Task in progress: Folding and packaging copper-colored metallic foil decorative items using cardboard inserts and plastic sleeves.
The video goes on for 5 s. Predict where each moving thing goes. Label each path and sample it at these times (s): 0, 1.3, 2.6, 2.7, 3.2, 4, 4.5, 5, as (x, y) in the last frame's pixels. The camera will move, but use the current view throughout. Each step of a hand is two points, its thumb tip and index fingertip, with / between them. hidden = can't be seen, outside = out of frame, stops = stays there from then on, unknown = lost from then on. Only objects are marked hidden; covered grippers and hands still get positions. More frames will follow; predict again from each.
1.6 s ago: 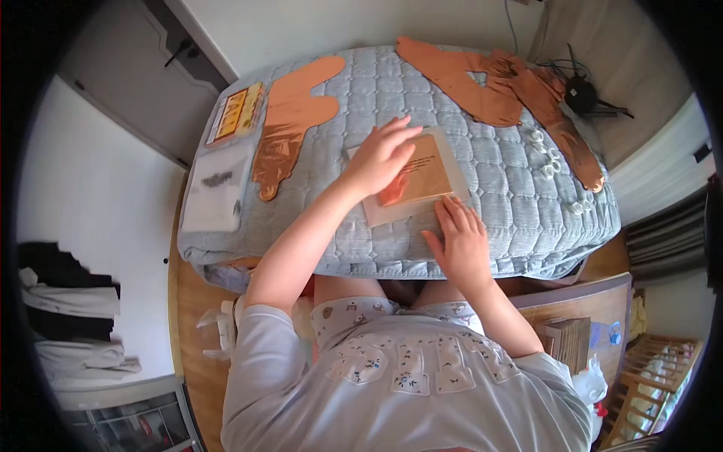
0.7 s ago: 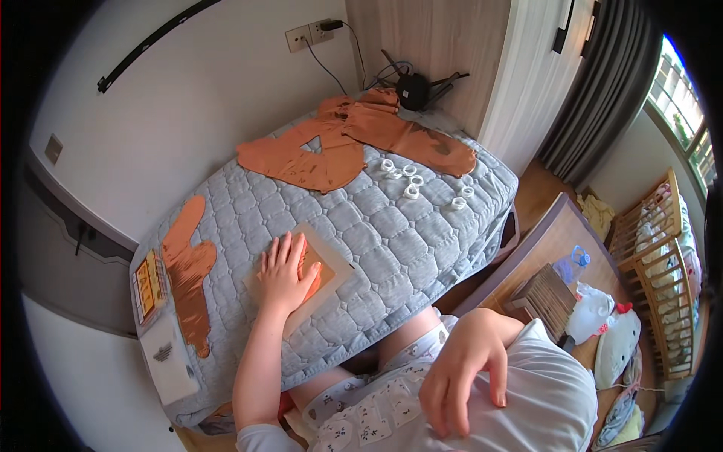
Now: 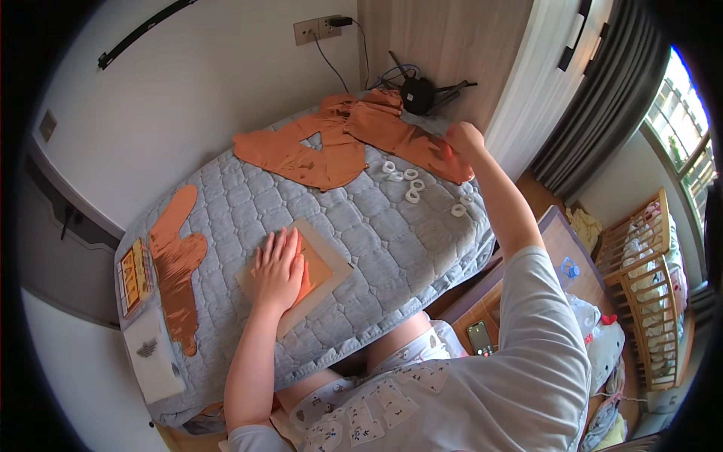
right hand: (445, 136)/(451, 138) (374, 274)/(378, 271) (354, 295)/(355, 269) (351, 297)/(353, 265) (339, 308)/(336, 277) (321, 344)/(313, 305) (322, 342)/(314, 305) (333, 313)/(320, 288)

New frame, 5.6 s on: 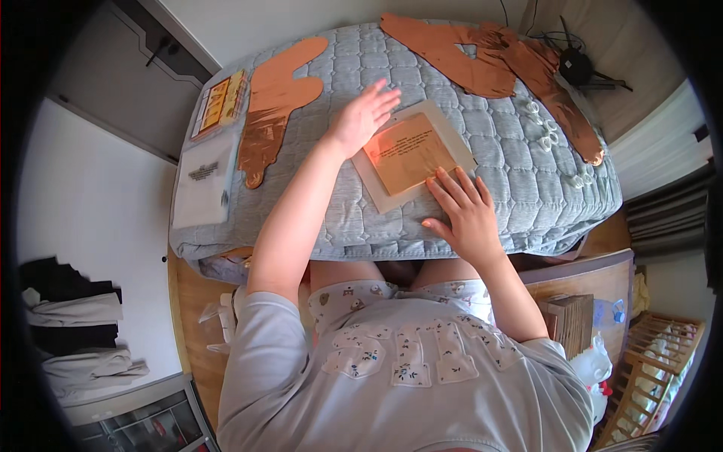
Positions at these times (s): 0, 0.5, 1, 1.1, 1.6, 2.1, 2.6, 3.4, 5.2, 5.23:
packaged copper foil on cardboard insert: (409, 154) (411, 155) (413, 156) (412, 155) (413, 155) (413, 158) (418, 189) (419, 202) (411, 213) (412, 213)
left hand: (382, 91)/(392, 85) (425, 168)/(432, 133) (428, 176)/(435, 136) (427, 176)/(434, 135) (427, 177)/(433, 133) (427, 178)/(433, 133) (425, 222)/(447, 174) (379, 266)/(387, 234) (353, 254)/(354, 236) (353, 254)/(354, 236)
right hand: (425, 223)/(432, 180) (431, 204)/(434, 178) (429, 218)/(434, 208) (428, 216)/(433, 208) (431, 216)/(432, 211) (457, 227)/(459, 225) (495, 252)/(498, 215) (472, 240)/(469, 233) (467, 251)/(476, 225) (468, 251)/(475, 226)

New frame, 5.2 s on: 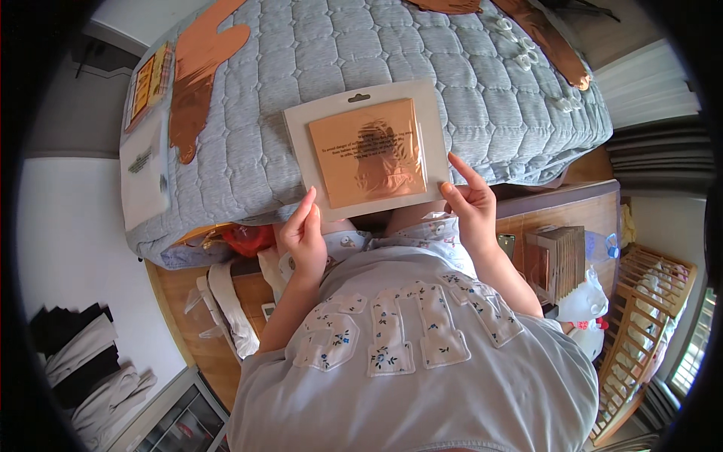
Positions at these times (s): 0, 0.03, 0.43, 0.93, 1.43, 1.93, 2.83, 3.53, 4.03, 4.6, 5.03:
packaged copper foil on cardboard insert: (367, 150) (368, 150) (375, 162) (427, 208) (599, 246) (576, 256) (547, 262) (540, 268) stops
left hand: (311, 209)/(309, 188) (311, 208)/(309, 187) (311, 224)/(316, 189) (403, 229)/(401, 213) (423, 253)/(436, 253) (420, 249)/(430, 253) (422, 250)/(432, 255) (413, 253)/(420, 232) (380, 219)/(393, 218) (394, 242)/(393, 231) (358, 243)/(360, 237)
right hand: (443, 187)/(449, 156) (443, 187)/(449, 157) (450, 194)/(441, 190) (482, 208)/(500, 173) (614, 260)/(616, 254) (581, 260)/(582, 259) (542, 266)/(554, 271) (423, 250)/(412, 246) (400, 251)/(395, 237) (403, 246)/(400, 241) (367, 262)/(358, 249)

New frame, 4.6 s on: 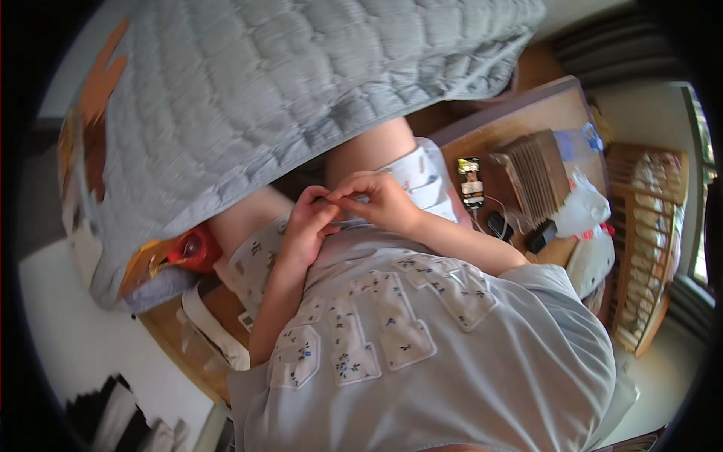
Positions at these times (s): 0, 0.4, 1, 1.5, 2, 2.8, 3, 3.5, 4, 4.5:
left hand: (330, 203)/(326, 193) (296, 220)/(296, 212) (263, 256)/(266, 241) (191, 250)/(187, 250) (197, 251)/(195, 244) (210, 216)/(223, 167) (218, 60)/(235, 34) outside outside outside
right hand: (339, 204)/(334, 200) (301, 235)/(288, 225) (266, 256)/(245, 253) (271, 211)/(247, 200) (267, 206)/(249, 202) unknown

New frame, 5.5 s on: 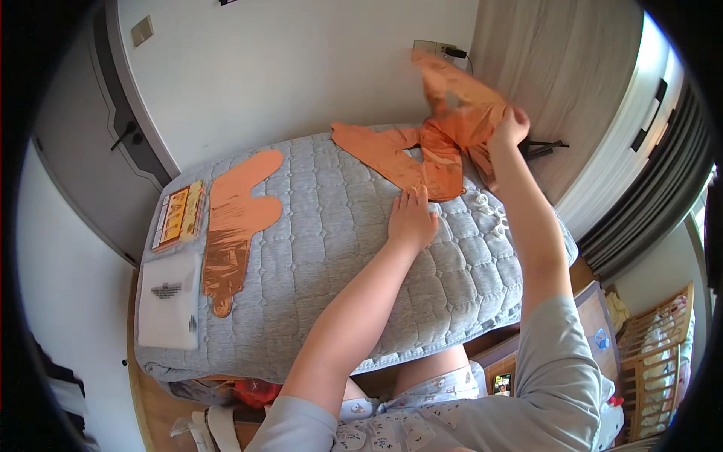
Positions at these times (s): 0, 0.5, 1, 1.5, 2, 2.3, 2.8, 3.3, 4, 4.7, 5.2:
copper foil letter A balloon: (463, 104) (530, 172) (571, 422) (385, 299) (341, 258) (318, 271) stops
copper foil letter F balloon: (235, 221) (235, 221) (235, 221) (235, 221) (235, 221) (235, 221) (243, 212) (246, 210) (337, 117) (377, 266) (371, 253)
left hand: (437, 214)/(424, 186) (446, 196)/(423, 160) (439, 329)/(508, 265) (336, 299)/(318, 261) (255, 260)/(228, 236) (243, 302)/(203, 287) (243, 302)/(212, 287) (244, 300)/(227, 296) (240, 301)/(224, 294) (236, 301)/(220, 293) (271, 332)/(267, 318)
right hand: (511, 102)/(518, 104) (596, 220)/(595, 194) (612, 311)/(606, 297) (375, 207)/(367, 186) (384, 255)/(387, 231) (279, 279)/(275, 261) (239, 290)/(240, 284) (237, 262)/(235, 253) (373, 121)/(375, 115) (390, 354)/(385, 320) (373, 320)/(368, 281)

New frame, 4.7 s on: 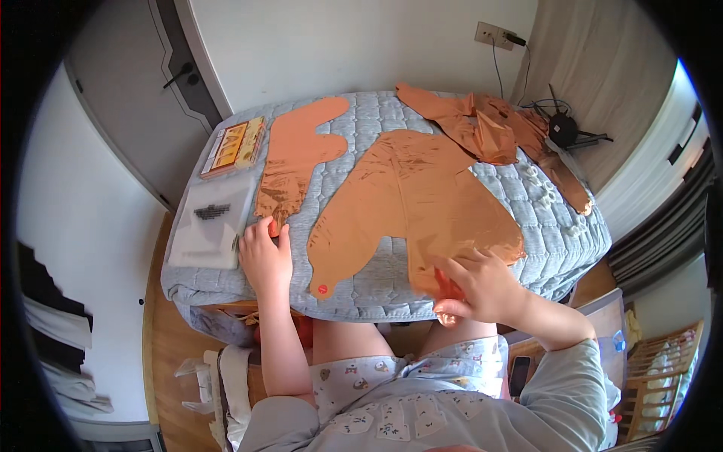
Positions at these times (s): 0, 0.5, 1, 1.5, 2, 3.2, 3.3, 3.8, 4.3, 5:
copper foil letter A balloon: (384, 203) (379, 203) (365, 205) (361, 203) (354, 183) stops
copper foil letter F balloon: (435, 209) (426, 202) (409, 200) (409, 186) stops
left hand: (285, 228)/(268, 220) (318, 261)/(317, 246) (300, 267)/(308, 248) (303, 263)/(306, 239) (330, 235)/(332, 216) (564, 189)/(560, 188) stops
right hand: (440, 292)/(440, 256) (423, 261)/(423, 223) (401, 254)/(402, 216) (451, 241)/(448, 210) (577, 215)/(574, 207) (574, 195)/(568, 194) stops

